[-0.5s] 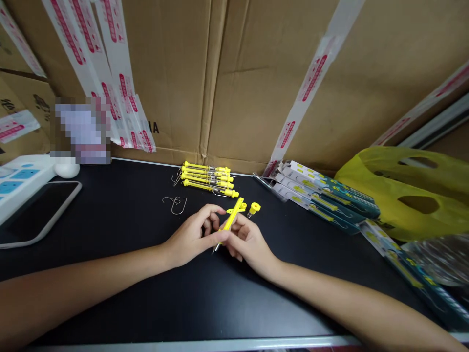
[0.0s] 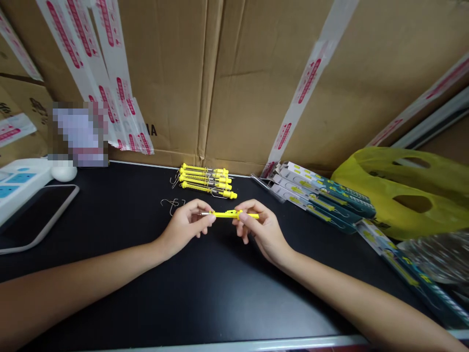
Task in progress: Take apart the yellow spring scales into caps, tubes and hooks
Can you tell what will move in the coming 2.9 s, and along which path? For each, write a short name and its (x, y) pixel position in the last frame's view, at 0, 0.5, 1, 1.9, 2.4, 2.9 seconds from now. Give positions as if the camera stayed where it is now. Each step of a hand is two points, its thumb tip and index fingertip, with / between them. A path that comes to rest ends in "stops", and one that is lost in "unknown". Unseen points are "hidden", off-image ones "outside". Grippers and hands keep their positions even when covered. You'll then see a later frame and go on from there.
yellow inner rod with metal tip: (230, 214) (216, 220) (214, 219) (215, 238) (225, 226) (263, 188)
yellow ring end cap: hidden (223, 240) (237, 243) (235, 219) stops
left hand: (217, 216)/(212, 215) (215, 212)/(214, 207) (212, 206)/(206, 201) (221, 224)/(217, 212) (224, 228)/(216, 202) (221, 227)/(221, 211)
right hand: (238, 214)/(236, 211) (218, 247)/(226, 241) (232, 246)/(239, 244) (238, 224)/(238, 228) (229, 241)/(234, 246) (271, 196)/(274, 197)

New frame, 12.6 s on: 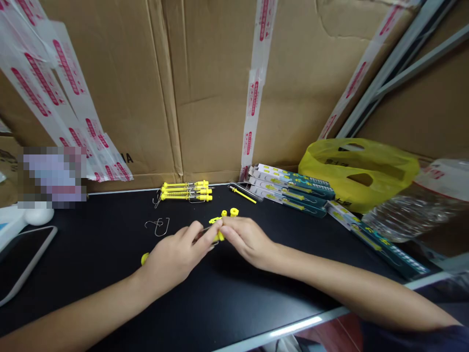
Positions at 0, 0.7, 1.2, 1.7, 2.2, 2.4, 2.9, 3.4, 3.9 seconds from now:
small yellow screw cap: (221, 236) (218, 243) (217, 245) stops
left hand: (207, 245)/(219, 224) (200, 253)/(213, 236) (203, 252)/(212, 239) (204, 252)/(210, 243) (204, 252)/(210, 242) (204, 252)/(210, 243) (203, 251)/(210, 244) stops
right hand: (220, 227)/(225, 240) (216, 245)/(219, 246) (216, 244)/(223, 250) (218, 244)/(225, 253) (217, 253)/(220, 247) (217, 248)/(221, 250) (217, 252)/(218, 248) (216, 251)/(219, 249) (216, 255)/(217, 247)

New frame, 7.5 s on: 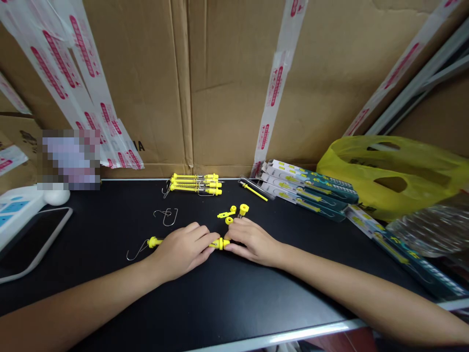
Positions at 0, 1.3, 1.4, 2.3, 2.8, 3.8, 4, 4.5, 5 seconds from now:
small yellow screw cap: (226, 243) (228, 243) (227, 243) (229, 243) (249, 213) stops
left hand: (212, 247)/(219, 239) (213, 246)/(219, 239) (213, 247)/(219, 239) (212, 245)/(219, 238) (211, 245)/(219, 237) (211, 250)/(219, 233) (213, 249)/(212, 237) (208, 244)/(214, 239) (204, 237)/(215, 225)
right hand: (225, 248)/(227, 245) (225, 252)/(226, 240) (225, 249)/(226, 241) (228, 246)/(229, 244) (244, 215)/(251, 223) (221, 255)/(227, 248) (223, 252)/(227, 245) (232, 243)/(232, 237) (224, 248)/(215, 242)

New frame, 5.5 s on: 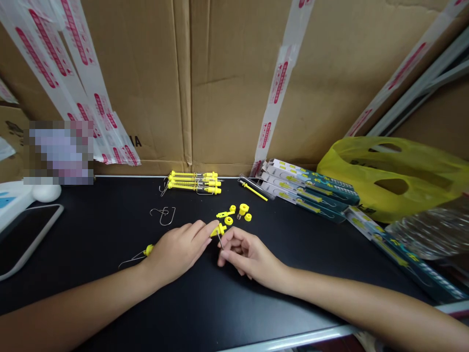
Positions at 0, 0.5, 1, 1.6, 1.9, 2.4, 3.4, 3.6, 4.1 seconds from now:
yellow spring scale: (185, 240) (186, 241) (192, 243) (193, 246) (193, 245) (190, 243) stops
left hand: (206, 239)/(217, 225) (204, 240)/(218, 226) (212, 246)/(217, 236) (215, 251)/(218, 241) (223, 249)/(221, 236) (217, 242)/(218, 233) (215, 241)/(211, 240) (216, 239)/(214, 237) (216, 242)/(212, 244)
right hand: (222, 252)/(222, 249) (224, 259)/(217, 253) (227, 249)/(225, 241) (231, 252)/(225, 247) (230, 248)/(225, 247) (223, 237)/(224, 240) (222, 238)/(218, 247) (220, 235)/(217, 244) (223, 240)/(220, 249)

